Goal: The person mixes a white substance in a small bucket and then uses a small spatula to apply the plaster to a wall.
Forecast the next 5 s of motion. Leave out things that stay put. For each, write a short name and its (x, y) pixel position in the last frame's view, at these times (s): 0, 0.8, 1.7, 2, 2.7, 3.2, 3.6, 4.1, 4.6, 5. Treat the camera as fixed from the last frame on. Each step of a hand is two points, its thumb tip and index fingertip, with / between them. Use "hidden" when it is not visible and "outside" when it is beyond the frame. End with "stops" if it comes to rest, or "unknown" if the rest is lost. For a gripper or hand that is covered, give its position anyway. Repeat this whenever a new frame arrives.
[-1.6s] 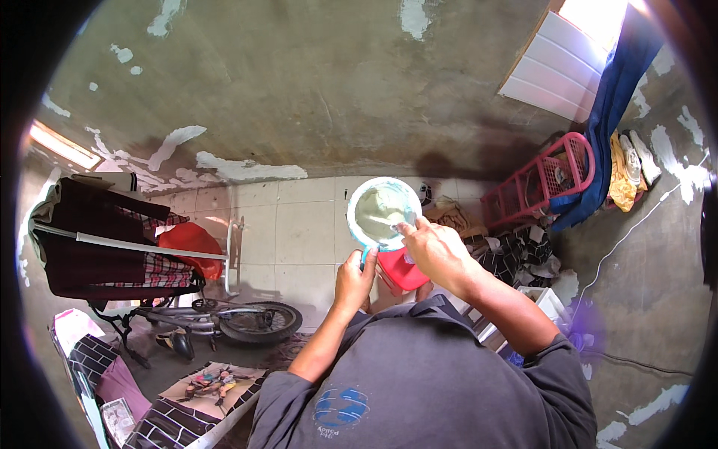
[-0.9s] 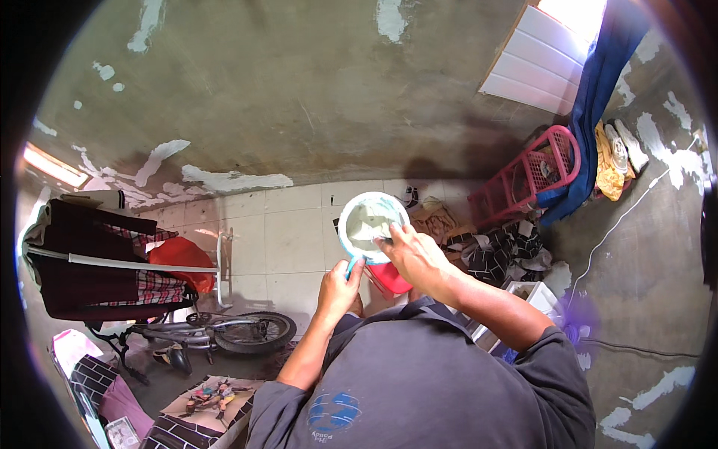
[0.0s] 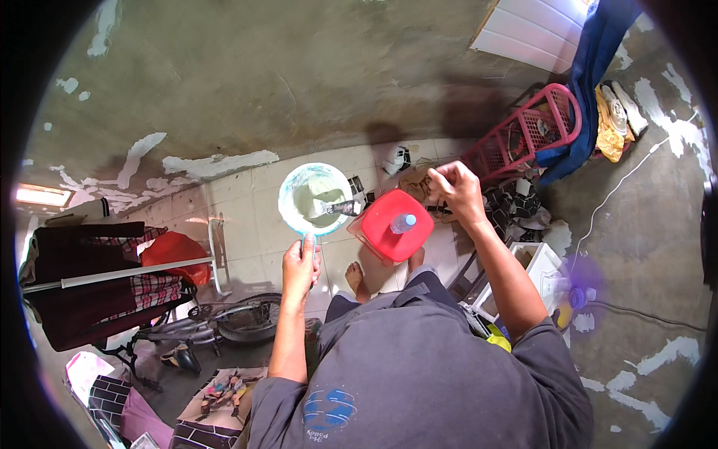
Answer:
blue plastic dipper bucket of plaster: (315, 199) (298, 235) (380, 202) (368, 204) (375, 207) (346, 194) (316, 198) (284, 211) (288, 211) (332, 199)
small spatula with black handle: (334, 208) (317, 245) (386, 218) (376, 222) (381, 225) (360, 211) (331, 209) (303, 218) (309, 219) (349, 212)
clear plastic water bottle: (402, 224) (401, 224) (449, 279) (446, 308) (457, 330) stops
left hand: (309, 234)/(317, 250) (289, 264)/(295, 279) (358, 222)/(350, 239) (348, 225)/(342, 242) (353, 227)/(346, 244) (326, 222)/(325, 238) (302, 227)/(305, 244) (277, 243)/(286, 258) (281, 242)/(289, 257) (318, 230)/(320, 245)
right hand: (433, 172)/(439, 181) (408, 225)/(408, 216) (457, 285)/(465, 289) (444, 320)/(455, 321) (465, 343)/(469, 341) (470, 339)/(475, 336) (462, 321)/(465, 329) (452, 297)/(458, 301) (443, 288)/(448, 293) (422, 243)/(430, 234)

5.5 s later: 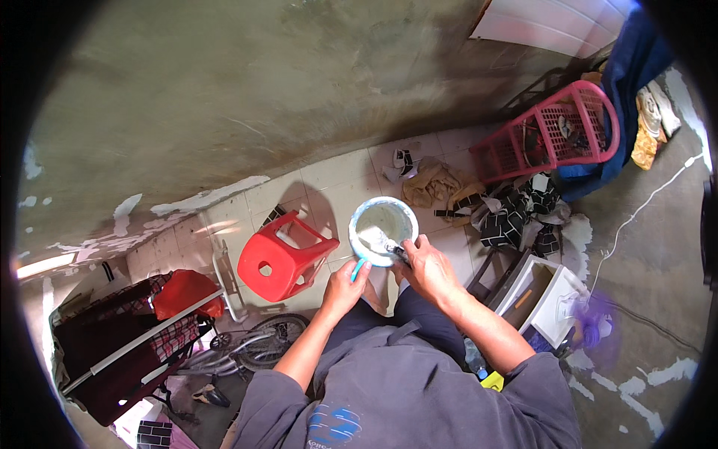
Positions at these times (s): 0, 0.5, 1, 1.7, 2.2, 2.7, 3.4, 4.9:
blue plastic dipper bucket of plaster: (383, 230) (385, 213) (354, 196) (379, 190) (386, 184) (391, 175) (352, 185) (337, 179)
small spatula with black handle: (394, 248) (399, 219) (366, 204) (387, 200) (393, 194) (395, 185) (360, 184) (357, 179)
crumpled black-and-white wallpaper scrap: (398, 164) (398, 164) (398, 164) (417, 184) (411, 223) (406, 219) stops
left hand: (368, 266)/(360, 278) (375, 239)/(374, 251) (351, 215)/(354, 226) (372, 207)/(371, 217) (378, 202)/(375, 213) (383, 191)/(378, 199) (340, 203)/(334, 212) (329, 198)/(325, 206)
right hand: (403, 263)/(409, 251) (408, 228)/(414, 218) (421, 205)/(425, 189) (424, 200)/(423, 192) (421, 214)/(425, 213) (398, 195)/(404, 186) (365, 191)/(369, 187) (370, 177)/(371, 184)

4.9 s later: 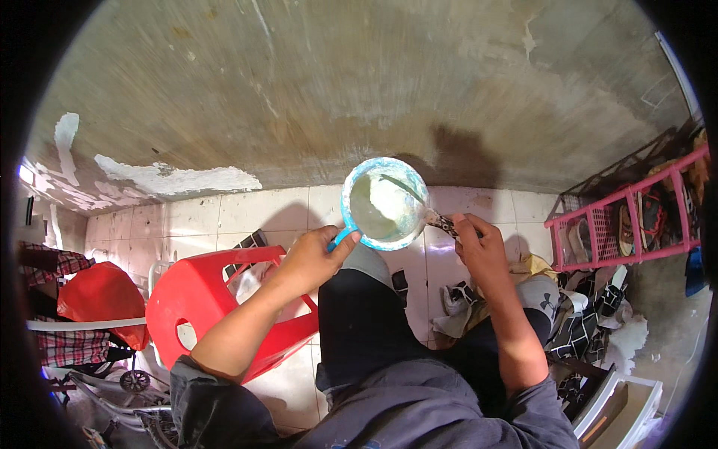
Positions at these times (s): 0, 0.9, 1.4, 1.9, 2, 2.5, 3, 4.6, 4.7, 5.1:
blue plastic dipper bucket of plaster: (385, 203) (378, 214) (377, 209) (374, 205) (374, 205) (364, 192) (345, 171) (328, 156) (327, 154) (310, 142)
small spatula with black handle: (426, 216) (405, 233) (418, 229) (420, 223) (418, 228) (437, 208) (452, 195) (442, 160) (444, 160) (432, 157)
left hand: (357, 238)/(342, 253) (353, 241)/(330, 263) (354, 237)/(331, 261) (352, 234)/(335, 256) (352, 232)/(335, 255) (342, 222)/(330, 248) (326, 204)/(323, 232) (314, 189)/(317, 218) (313, 187)/(317, 217) (301, 179)/(310, 205)
right hand: (457, 217)/(450, 234) (433, 246)/(426, 242) (458, 234)/(445, 244) (458, 233)/(451, 244) (455, 233)/(447, 246) (471, 223)/(457, 234) (478, 215)/(460, 216) (461, 156)/(457, 161) (463, 157)/(459, 163) (447, 150)/(446, 154)

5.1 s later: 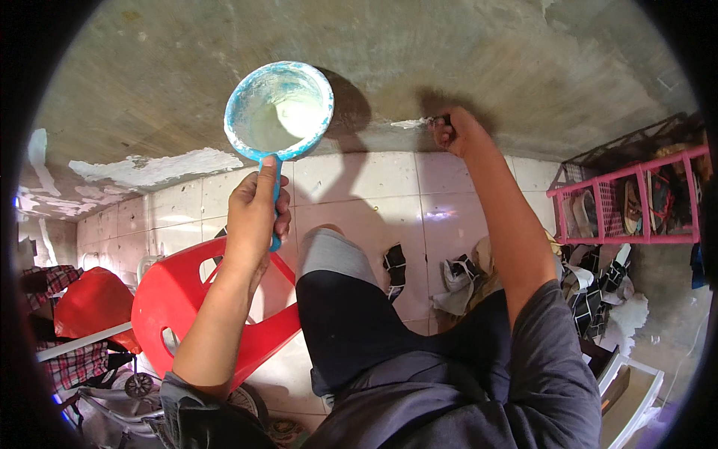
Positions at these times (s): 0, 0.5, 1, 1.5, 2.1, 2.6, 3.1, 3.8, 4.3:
small spatula with black handle: (426, 121) (424, 123) (420, 127) (431, 132) (418, 134) (434, 139) (446, 139) (433, 160) (411, 145)
right hand: (443, 113)/(443, 118) (437, 115)/(436, 119) (432, 124)/(427, 130) (452, 126)/(447, 132) (437, 130)/(436, 133) (455, 133)/(452, 138) (466, 134)/(469, 137) (437, 165)/(433, 166) (397, 150)/(397, 146)

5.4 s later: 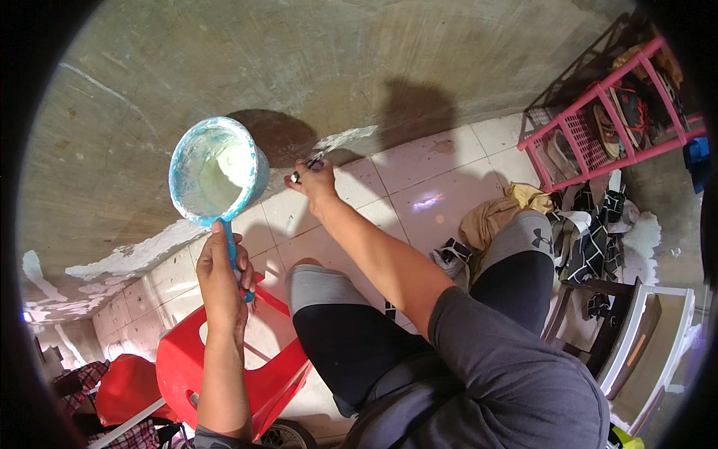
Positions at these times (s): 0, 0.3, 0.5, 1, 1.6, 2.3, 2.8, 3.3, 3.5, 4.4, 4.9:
small spatula with black handle: (319, 157) (332, 155) (304, 160) (300, 160) (378, 146) (351, 152) (357, 153) (362, 154) (369, 149) (368, 145) (380, 142)
right hand: (300, 159)/(313, 160) (309, 158)/(320, 158) (283, 163)/(293, 163) (282, 161)/(289, 160) (355, 144)/(372, 139) (326, 161)/(350, 154) (337, 167)/(353, 156) (343, 168)/(354, 160) (347, 158)/(359, 152) (342, 146)/(357, 144) (355, 146)/(366, 142)

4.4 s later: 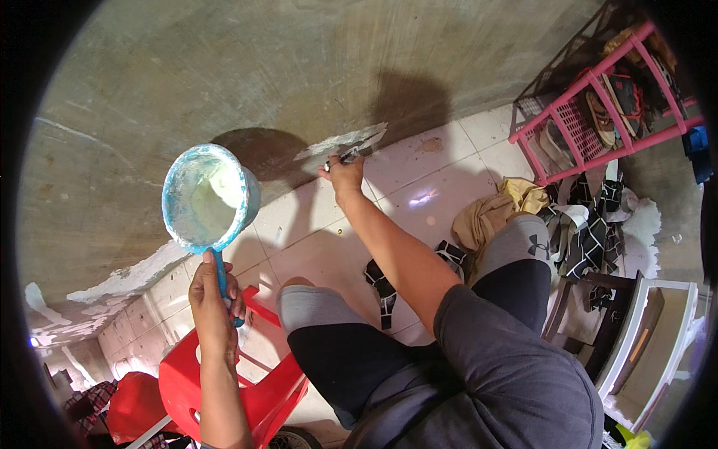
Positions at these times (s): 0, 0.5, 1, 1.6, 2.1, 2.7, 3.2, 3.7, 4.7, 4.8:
small spatula with black handle: (353, 152) (365, 148) (374, 148) (367, 152) (374, 147) (347, 160) (321, 163) (331, 169) (285, 193) (312, 195)
right hand: (326, 155)/(342, 150) (340, 153)/(351, 148) (351, 151)/(363, 147) (344, 156)/(356, 152) (348, 159)/(362, 151) (330, 175)/(336, 169) (304, 173)/(317, 168) (312, 178)/(322, 174) (284, 202)/(284, 200) (318, 200)/(314, 198)

